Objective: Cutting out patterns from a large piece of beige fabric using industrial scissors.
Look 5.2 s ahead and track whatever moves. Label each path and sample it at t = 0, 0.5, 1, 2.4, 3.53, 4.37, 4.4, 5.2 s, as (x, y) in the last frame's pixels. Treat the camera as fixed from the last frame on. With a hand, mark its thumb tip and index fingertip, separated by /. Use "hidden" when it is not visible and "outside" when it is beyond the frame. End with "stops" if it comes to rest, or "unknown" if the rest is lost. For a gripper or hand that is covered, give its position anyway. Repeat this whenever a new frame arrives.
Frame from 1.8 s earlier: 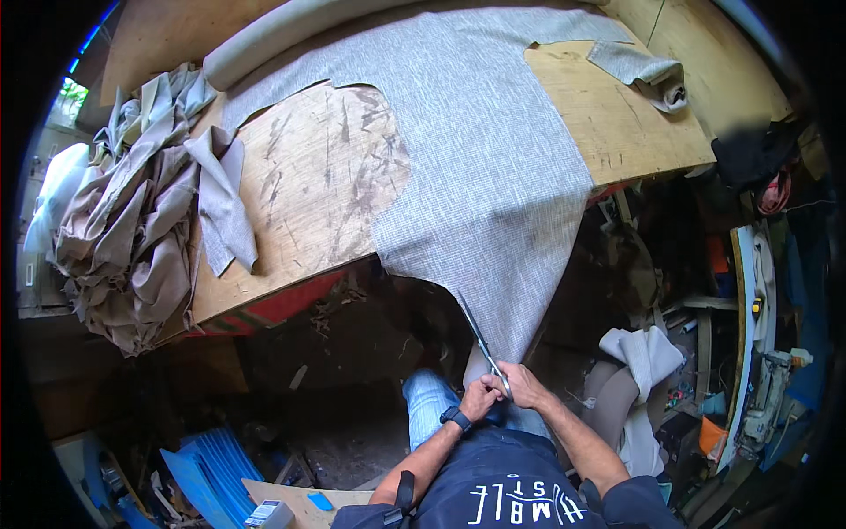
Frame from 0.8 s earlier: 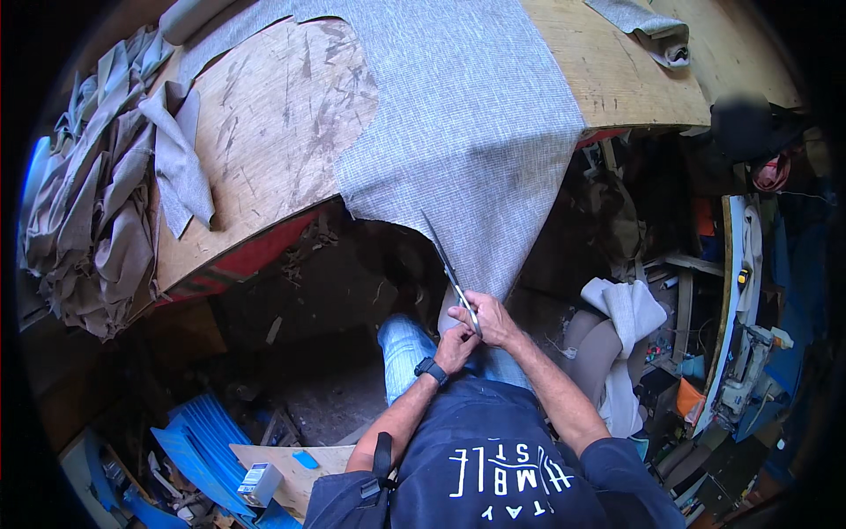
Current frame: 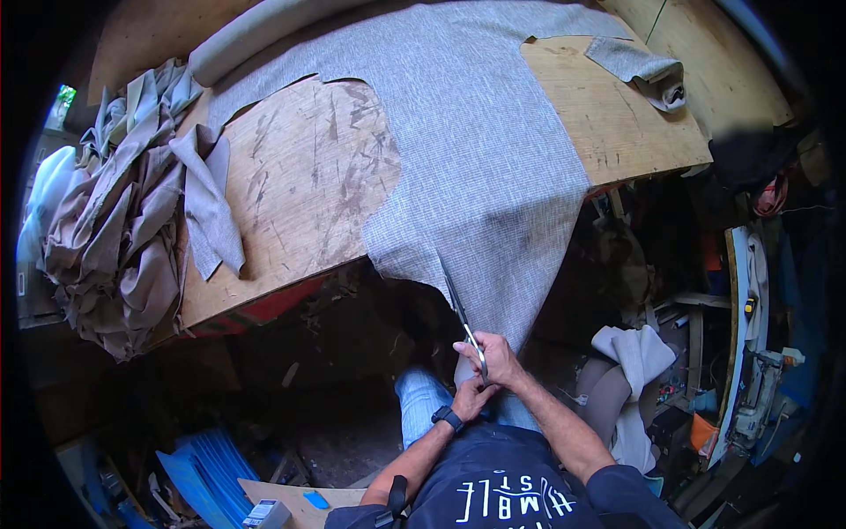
large metal scissors: (468, 328) (460, 311) (446, 274) (503, 268) (515, 271) (555, 165) (553, 166) (569, 290)
large beige fabric sheet: (476, 165) (479, 164) (484, 162) (497, 166) (450, 108) (447, 97) (443, 98) (441, 146)
left hand: (497, 387)/(497, 384) (499, 388)/(499, 385) (498, 385)/(498, 381) (508, 369)/(502, 373) (386, 170)/(376, 149) (351, 120)/(338, 119) (361, 115)/(345, 114) (359, 207)/(359, 207)
right hand: (456, 346)/(473, 356) (448, 326)/(465, 340) (435, 292)/(453, 311) (490, 287)/(501, 299) (492, 294)/(495, 314) (552, 196)/(561, 190) (552, 203)/(560, 197) (549, 319)/(563, 324)

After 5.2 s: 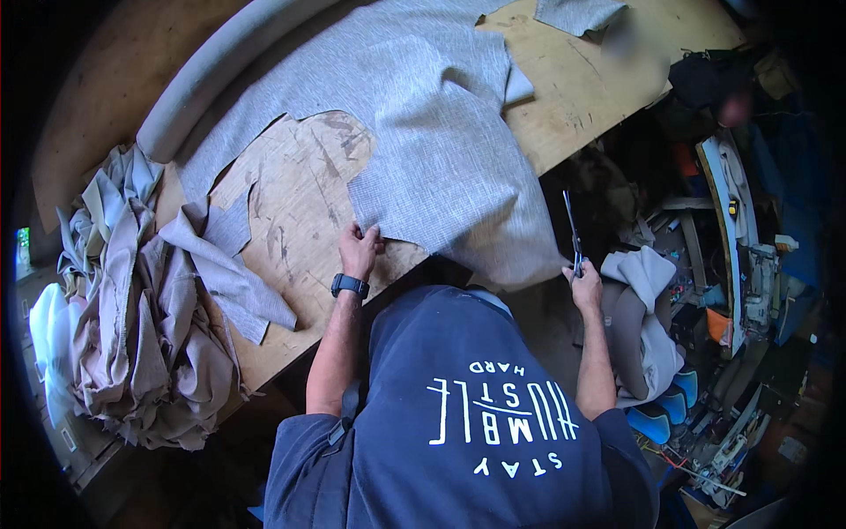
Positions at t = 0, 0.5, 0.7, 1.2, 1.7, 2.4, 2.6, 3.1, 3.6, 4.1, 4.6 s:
large metal scissors: (575, 241) (480, 301) (499, 306) (485, 329) (476, 310) (473, 305) (472, 307) (470, 305) (466, 299) (459, 290) (449, 272)
large beige fabric sheet: (436, 152) (451, 153) (451, 153) (461, 182) (458, 185) (455, 172) (457, 178) (461, 181) (460, 178) (459, 178) (453, 175)
left hand: (378, 227)/(376, 227) (400, 259)/(401, 261) (431, 287)/(421, 291) (479, 305)/(477, 308) (482, 315)/(483, 317) (477, 322)/(480, 321) (476, 325)/(480, 325) (476, 331)/(479, 335) (477, 335)/(479, 339) (478, 334)/(478, 335) (483, 338)/(488, 332)
right hand: (566, 270)/(578, 271) (480, 336)/(493, 331) (499, 345)/(513, 339) (494, 361)/(503, 360) (477, 338)/(486, 338) (476, 333)/(485, 332) (474, 338)/(482, 335) (471, 330)/(482, 335) (464, 322)/(477, 328) (453, 307)/(470, 314) (443, 291)/(459, 303)

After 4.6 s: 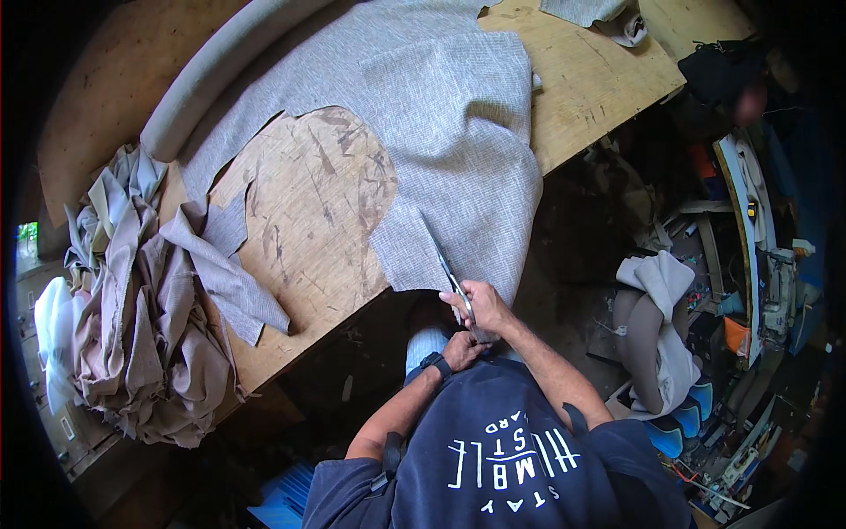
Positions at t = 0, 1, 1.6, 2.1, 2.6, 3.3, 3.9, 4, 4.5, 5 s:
large metal scissors: (451, 275) (427, 224) (480, 266) (584, 308) (527, 257) (501, 159) (507, 295) (514, 277) (523, 125) (601, 145)
large beige fabric sheet: (456, 172) (460, 163) (455, 157) (424, 55) (434, 74) (418, 63) (405, 131) (401, 141) (401, 130) (409, 136)
small curled fabric offcut: hidden (406, 240) (406, 240) (406, 240) (396, 199) (226, 160) stops
left hand: (489, 347)/(494, 340) (489, 348)/(489, 344) (491, 320)/(489, 327) outside (418, 238)/(427, 208) (354, 59)/(340, 53) (313, 171)/(311, 186) (310, 196)/(306, 209) (319, 209)/(319, 211) (319, 220)/(320, 217)
right hand: (443, 295)/(461, 308) (416, 241)/(438, 258) (479, 301)/(486, 308) (565, 325)/(552, 328) (499, 280)/(508, 289) (516, 193)/(522, 182) (501, 325)/(518, 323) (508, 306)/(524, 305) (527, 161)/(537, 156) (593, 173)/(602, 174)

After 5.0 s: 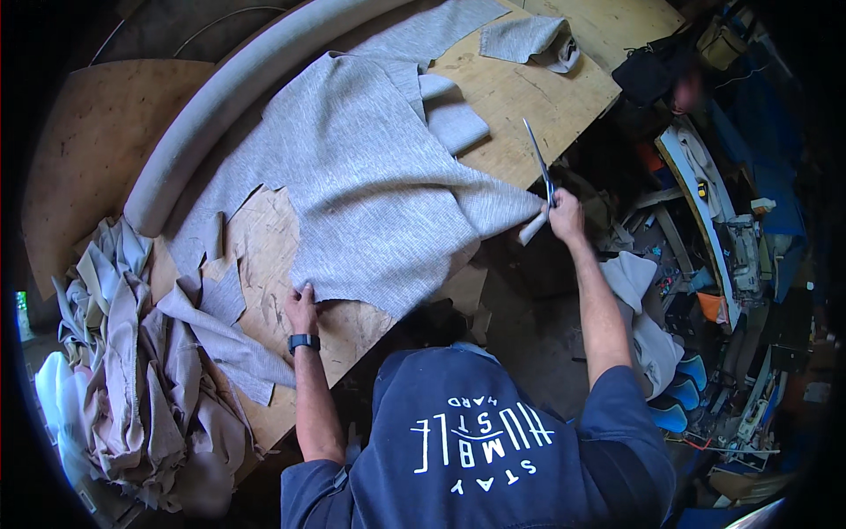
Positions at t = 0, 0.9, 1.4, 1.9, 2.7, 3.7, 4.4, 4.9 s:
large metal scissors: (546, 176) (426, 191) (452, 271) (440, 143) (473, 220) (462, 260) (454, 287) (464, 289)
large beige fabric sheet: (377, 198) (316, 253) (319, 224) (322, 226) (334, 244) (332, 238) (332, 267) (301, 264)
left hand: (306, 285)/(307, 282) (199, 341)/(193, 343) (379, 203)/(377, 191) (296, 100)/(283, 84) (231, 201)/(223, 202) (343, 380)/(357, 363) (321, 396)/(344, 379) (317, 392)/(323, 389)
right hand: (543, 202)/(551, 201) (459, 205)/(457, 197) (475, 308)/(483, 297) (459, 178)/(466, 169) (478, 245)/(483, 246) (454, 289)/(455, 285) (443, 312)/(440, 305) (454, 314)/(460, 313)

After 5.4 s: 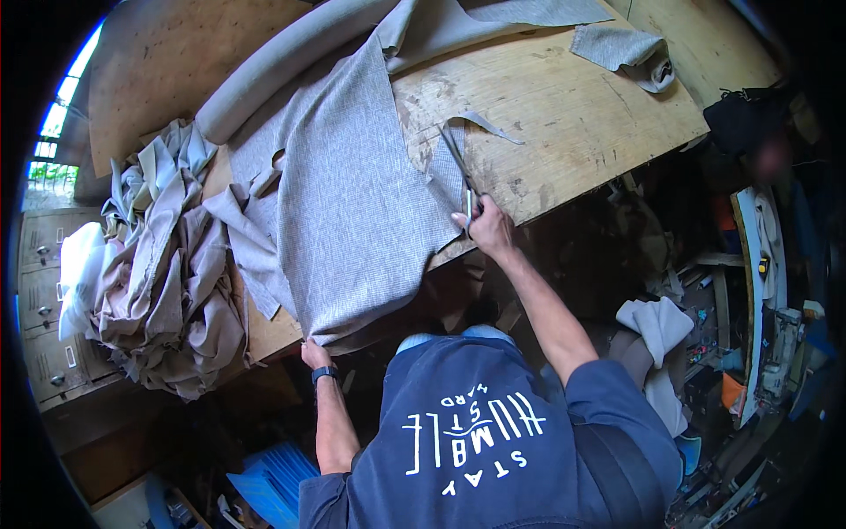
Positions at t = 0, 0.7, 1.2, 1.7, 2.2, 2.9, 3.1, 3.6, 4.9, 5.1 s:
large metal scissors: (467, 181) (523, 255) (517, 299) (494, 300) (478, 291) (494, 292) (499, 304) (494, 297) (479, 277) (478, 271)
large beige fabric sheet: (350, 212) (373, 193) (374, 194) (384, 193) (380, 198) (387, 193) (386, 191) (388, 188) (380, 194) (380, 190)
left hand: (309, 336)/(314, 338) (355, 327)/(353, 328) (462, 298)/(461, 292) (451, 323)/(450, 319) (454, 318)/(457, 318) (468, 314)/(464, 315) (469, 312)/(463, 315) (460, 308)/(456, 312) (465, 314)/(463, 311) (469, 316)/(464, 313)
right hand: (460, 216)/(480, 214) (503, 277)/(515, 285) (509, 333)/(526, 334) (492, 329)/(505, 335) (474, 312)/(486, 317) (493, 319)/(499, 327) (501, 332)/(510, 336) (492, 328)/(501, 330) (472, 303)/(488, 318) (471, 298)/(491, 307)

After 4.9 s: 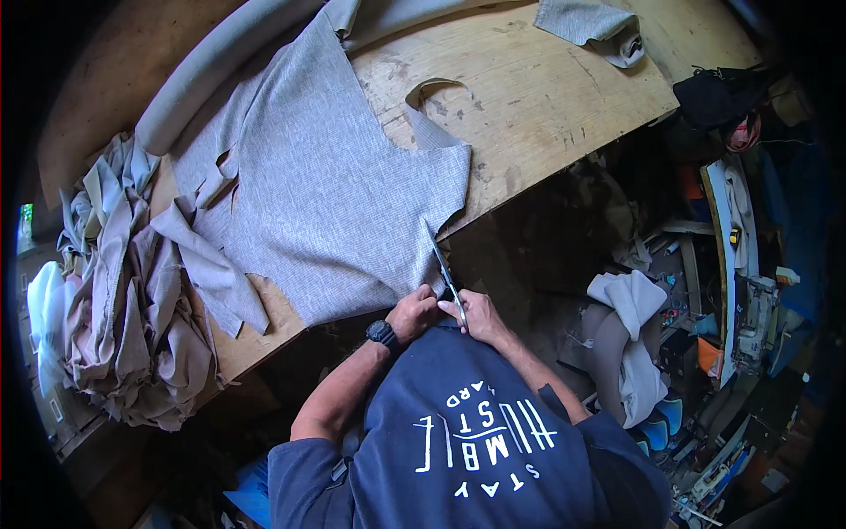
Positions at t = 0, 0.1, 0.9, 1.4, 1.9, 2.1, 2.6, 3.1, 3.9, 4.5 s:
large metal scissors: (446, 272) (444, 266) (437, 243) (428, 218) (426, 190) (425, 185) (408, 169) (522, 188) (540, 160) (420, 279)
large beige fabric sheet: (330, 192) (331, 188) (329, 191) (330, 189) (328, 186) (331, 183) (330, 180) (324, 194) (374, 165) (385, 149)
fabric offcut with thin tail: hidden hidden (435, 165) (435, 165) (435, 165) (435, 165) (435, 165) (538, 184) hidden hidden
left hand: (435, 311)/(433, 308) (439, 312)/(434, 310) (434, 312)/(436, 307) (434, 307)/(436, 305) (441, 301)/(440, 302) (441, 300)/(440, 301) (435, 302)/(435, 302) (306, 322)/(305, 322) (345, 156)/(328, 132) (325, 205)/(317, 192)
right hand: (442, 301)/(460, 313) (440, 296)/(461, 301) (425, 264)/(451, 274) (414, 235)/(439, 245) (412, 209)/(435, 217) (414, 206)/(435, 216) (401, 193)/(419, 208) (504, 208)/(511, 215) (527, 187)/(533, 179) (425, 316)/(439, 317)

